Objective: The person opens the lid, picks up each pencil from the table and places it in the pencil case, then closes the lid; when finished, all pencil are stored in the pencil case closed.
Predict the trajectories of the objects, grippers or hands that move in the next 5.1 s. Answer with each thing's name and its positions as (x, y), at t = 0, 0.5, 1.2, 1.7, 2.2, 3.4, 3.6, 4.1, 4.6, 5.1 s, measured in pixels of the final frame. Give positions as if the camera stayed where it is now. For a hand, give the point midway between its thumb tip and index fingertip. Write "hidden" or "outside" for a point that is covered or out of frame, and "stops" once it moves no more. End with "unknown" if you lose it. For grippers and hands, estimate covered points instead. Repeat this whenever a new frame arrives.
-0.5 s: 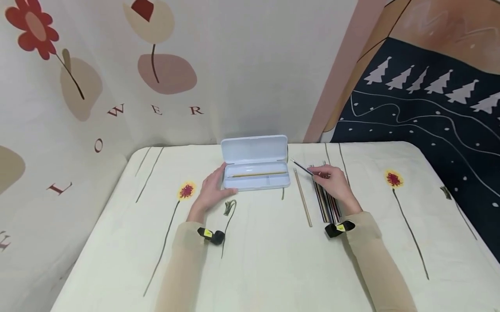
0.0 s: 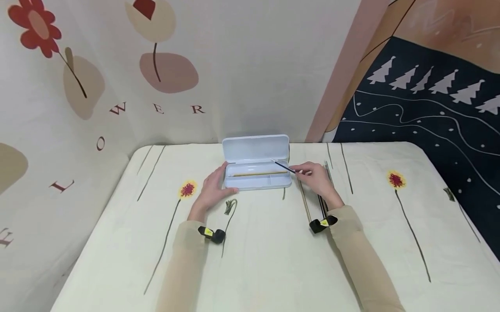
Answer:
dark navy pencil: (295, 172) (281, 172) (258, 167) (254, 169) (257, 172) stops
right hand: (287, 171) (273, 170) (251, 167) (244, 169) (246, 171) (254, 170) (255, 172) (266, 170) (281, 169) (304, 173)

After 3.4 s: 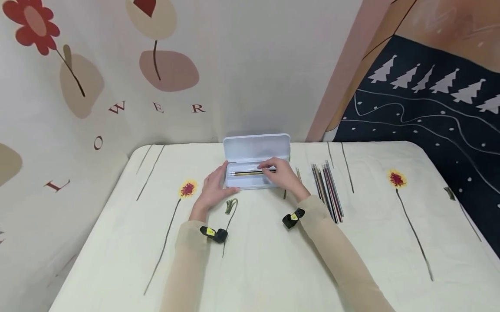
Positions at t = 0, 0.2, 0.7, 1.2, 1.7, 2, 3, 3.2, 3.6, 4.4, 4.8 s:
teal pencil: hidden hidden hidden hidden hidden hidden (334, 186) (334, 186) (335, 185) (338, 174) (335, 173)
right hand: (255, 169) (256, 171) (267, 170) (282, 169) (306, 172) (318, 176) (329, 184) (328, 183) (327, 181) (335, 175) (333, 174)

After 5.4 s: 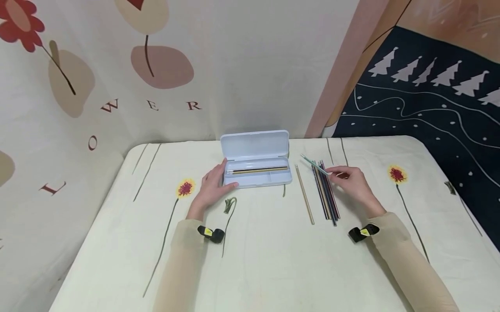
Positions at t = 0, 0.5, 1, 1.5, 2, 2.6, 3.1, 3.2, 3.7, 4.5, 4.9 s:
teal pencil: (324, 172) (314, 175) (304, 176) (291, 170) (274, 164) (262, 164) (258, 161) (258, 161) (256, 163) (257, 167) (258, 167)
right hand: (323, 173) (313, 177) (302, 177) (289, 171) (272, 165) (261, 164) (256, 162) (256, 162) (253, 164) (255, 166) (257, 164)

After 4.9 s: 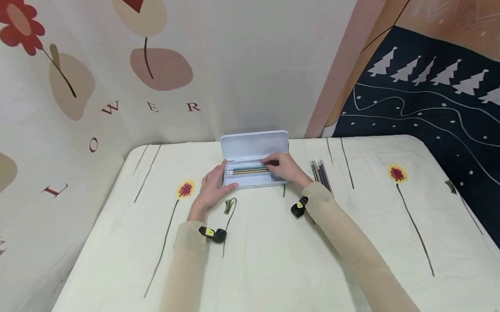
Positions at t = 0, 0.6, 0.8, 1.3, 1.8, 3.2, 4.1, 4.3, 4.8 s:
right hand: (257, 165) (263, 163) (265, 164) (270, 169) (280, 170) (312, 175) (323, 179) stops

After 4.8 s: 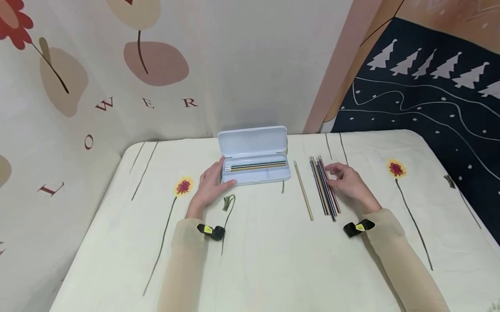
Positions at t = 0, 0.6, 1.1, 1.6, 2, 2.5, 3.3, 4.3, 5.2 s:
red pencil: (330, 185) (330, 184) (328, 175) (318, 173) (310, 173) (299, 172) (282, 164) (260, 160) (253, 160)
right hand: (321, 175) (319, 173) (323, 171) (314, 173) (305, 173) (293, 171) (278, 164) (256, 159) (247, 159)

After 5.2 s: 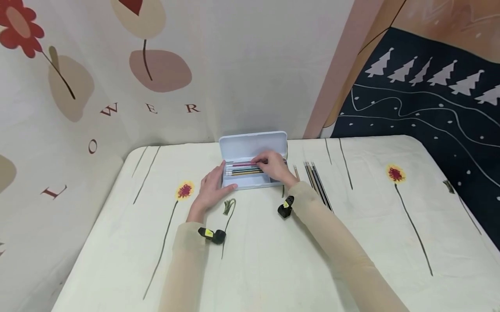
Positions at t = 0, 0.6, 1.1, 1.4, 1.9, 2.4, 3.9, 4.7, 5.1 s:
right hand: (248, 163) (251, 163) (254, 165) (257, 166) (263, 170) (274, 173) (307, 175) (317, 178) (315, 179)

